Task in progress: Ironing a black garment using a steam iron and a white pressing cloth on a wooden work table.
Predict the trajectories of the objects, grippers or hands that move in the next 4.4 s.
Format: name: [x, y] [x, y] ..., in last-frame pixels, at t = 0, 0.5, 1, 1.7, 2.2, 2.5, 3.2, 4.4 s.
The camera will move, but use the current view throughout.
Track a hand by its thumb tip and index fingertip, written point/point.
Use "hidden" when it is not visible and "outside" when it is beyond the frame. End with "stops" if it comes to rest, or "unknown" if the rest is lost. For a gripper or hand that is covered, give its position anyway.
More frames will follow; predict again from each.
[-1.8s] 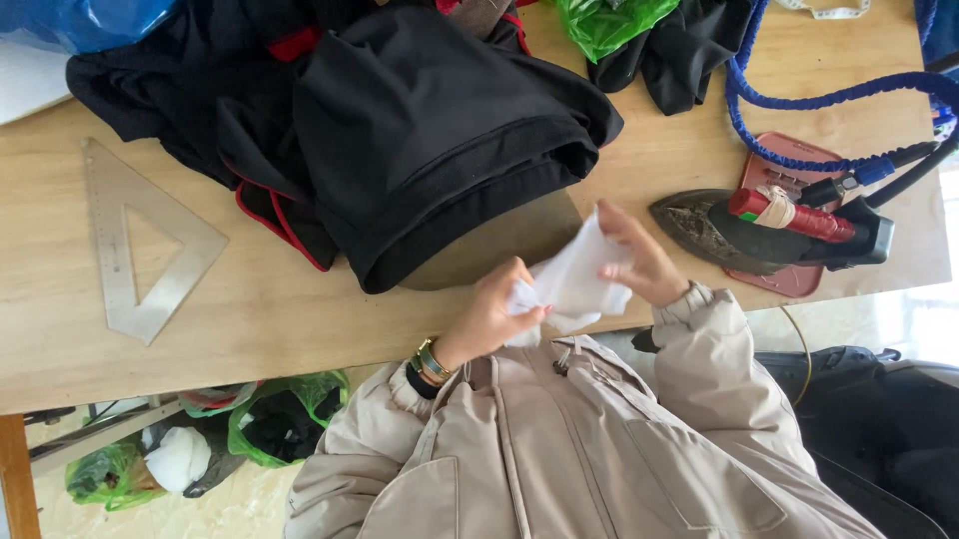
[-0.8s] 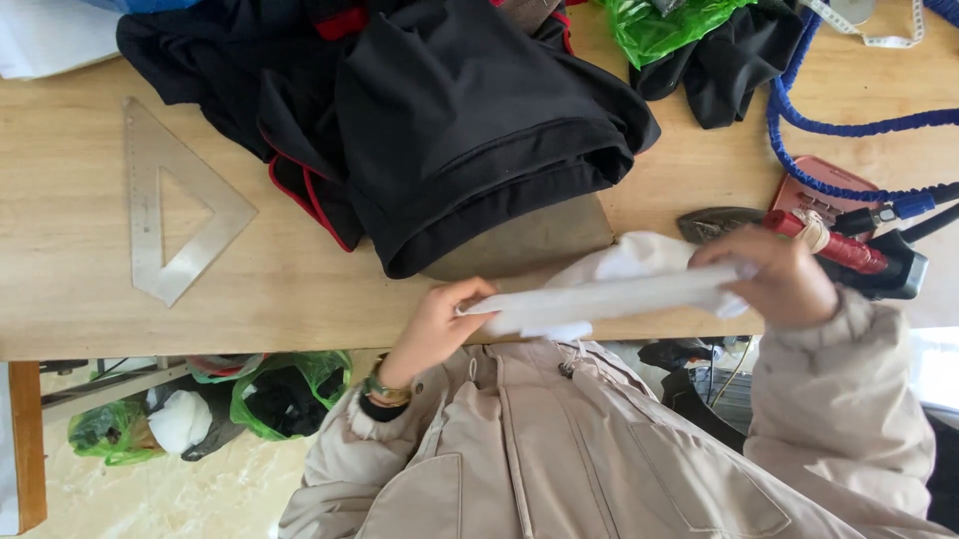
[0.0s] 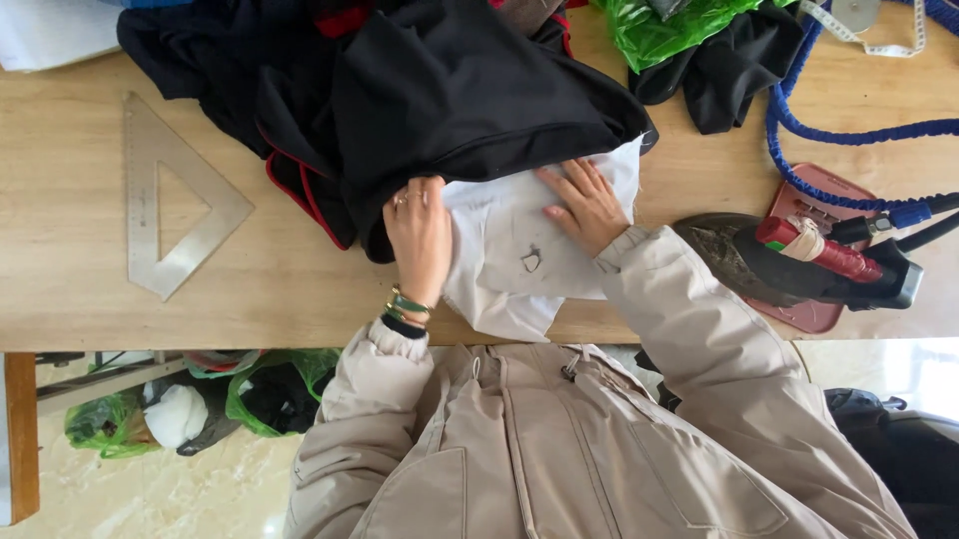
white pressing cloth: [517, 240] [533, 238] [558, 246] [544, 254] [518, 297] stops
steam iron with red handle: [797, 259] [797, 259] [797, 259] [685, 248] [531, 232] [554, 227] [505, 260] [527, 241]
black garment: [472, 105] [472, 105] [472, 105] [472, 105] [470, 112] [481, 125] stops
left hand: [440, 201]/[441, 192] [547, 262]/[521, 202] [506, 254]/[483, 208] [498, 269]/[474, 223] [454, 244]/[429, 197] [445, 249]/[431, 209] [429, 256]/[433, 245] [419, 257]/[424, 249]
right hand: [542, 212]/[537, 170] [533, 236]/[528, 189] [625, 231]/[631, 194] [670, 243]/[702, 210] [501, 250]/[527, 209] [539, 245]/[565, 206] [518, 258]/[540, 211] [533, 247]/[560, 208]

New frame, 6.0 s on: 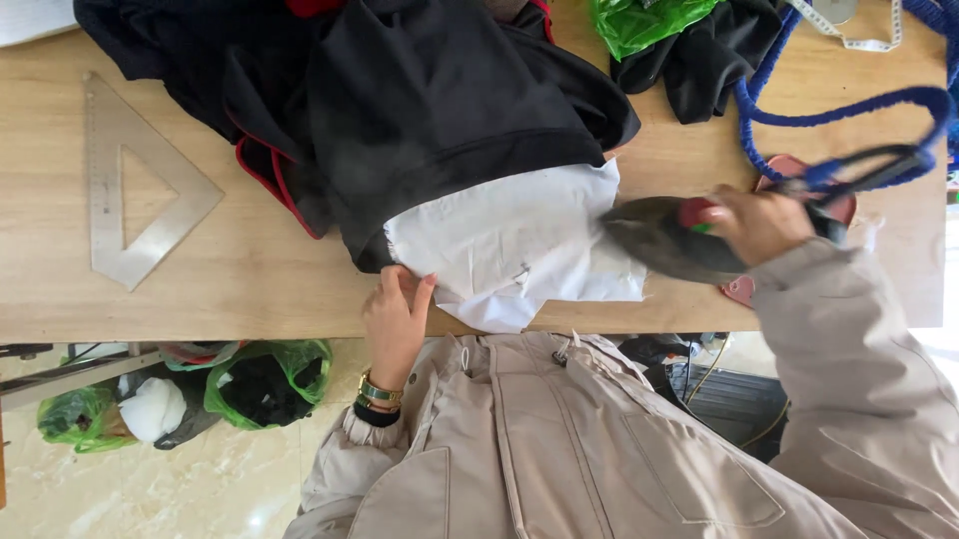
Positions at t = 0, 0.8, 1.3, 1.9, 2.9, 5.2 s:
white pressing cloth: [509, 243] [601, 273] [667, 197] [762, 89] stops
steam iron with red handle: [712, 235] [803, 239] stops
black garment: [457, 105] [457, 105] [457, 105] [467, 120] [537, 107] [480, 248]
left hand: [433, 279]/[408, 284] [576, 345]/[580, 342] [492, 265]/[487, 216] [417, 191]/[424, 161] [434, 222]/[447, 199] [399, 301]/[386, 272]
right hand: [705, 210]/[711, 199] [620, 319]/[631, 299] unknown

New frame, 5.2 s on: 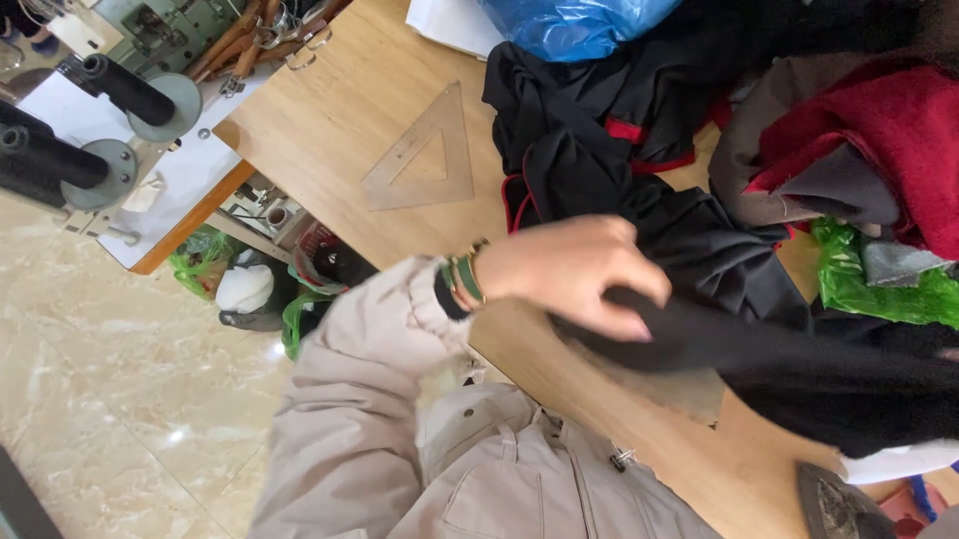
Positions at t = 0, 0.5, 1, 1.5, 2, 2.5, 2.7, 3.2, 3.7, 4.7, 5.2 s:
white pressing cloth: [899, 461] [899, 461] [899, 461] [899, 461] [899, 461] [899, 461] [899, 461] outside outside [714, 345] [785, 337]
black garment: [764, 344] [777, 139] [681, 233] [693, 245] [688, 242] [700, 244] [695, 242] [691, 247] [691, 247] [703, 240] [689, 229]
left hand: [638, 340]/[632, 316] [589, 106]/[597, 102] [565, 285]/[571, 287] [587, 302]/[599, 291] [621, 294]/[621, 254] [652, 352]/[660, 296] [645, 356]/[653, 295] [651, 368]/[667, 312] [662, 367]/[676, 332] [566, 304]/[581, 297] [603, 363]/[633, 372]

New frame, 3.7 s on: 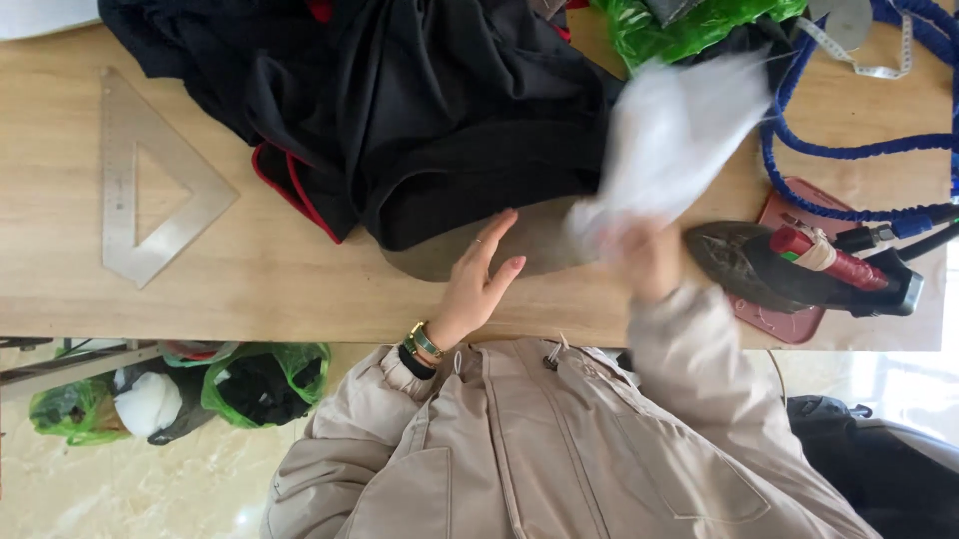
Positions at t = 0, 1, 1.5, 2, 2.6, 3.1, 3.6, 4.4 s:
white pressing cloth: [674, 142] [506, 265] [529, 278] [523, 297] [554, 235] [515, 234] [553, 220] [526, 227]
black garment: [479, 120] [476, 113] [432, 130] stops
left hand: [521, 260]/[516, 216] [404, 258]/[413, 241] [462, 302]/[492, 292] [484, 283]/[502, 288] [442, 224]/[445, 228] [419, 199]/[422, 200] [509, 259]/[483, 210] [499, 231]/[485, 186]
right hand: [634, 226]/[622, 207] [575, 160]/[577, 125] [594, 239]/[596, 224] [563, 271]/[547, 233] [620, 130]/[631, 112] [541, 201]/[525, 173] [580, 162]/[579, 146] [515, 243]/[510, 199]

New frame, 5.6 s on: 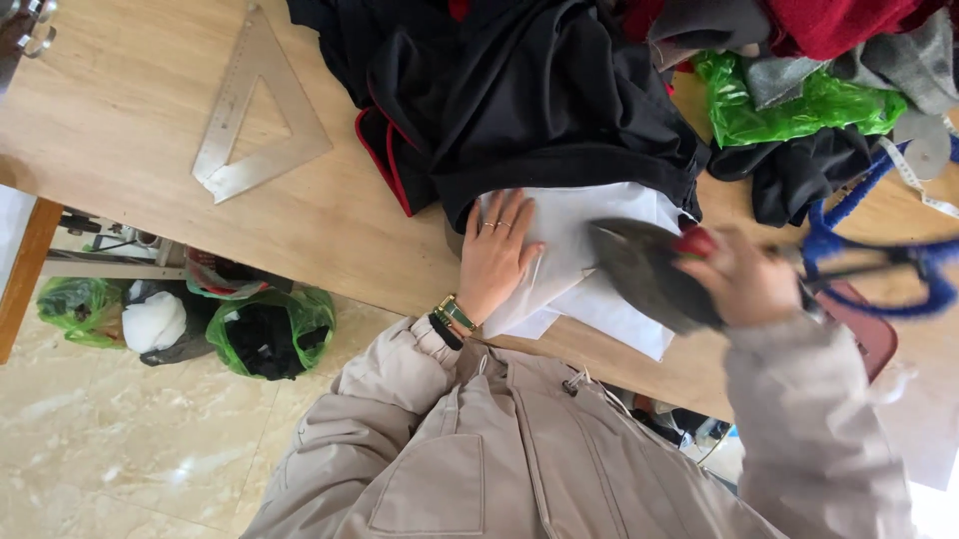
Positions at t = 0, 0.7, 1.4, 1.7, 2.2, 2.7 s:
white pressing cloth: [572, 262] [559, 292] stops
steam iron with red handle: [697, 279] [580, 203] [541, 231] [539, 229] [541, 237] [550, 248]
black garment: [566, 112] [538, 91] [535, 94] [534, 93] [528, 93] [522, 102]
left hand: [543, 242]/[531, 200] [492, 183]/[491, 159] [475, 174]/[470, 173] [481, 172]/[478, 172] [489, 179]/[483, 176] [507, 189]/[504, 190]
right hand: [682, 266]/[716, 237] [552, 217]/[590, 184] [559, 226]/[597, 192] [557, 220]/[593, 189] stops

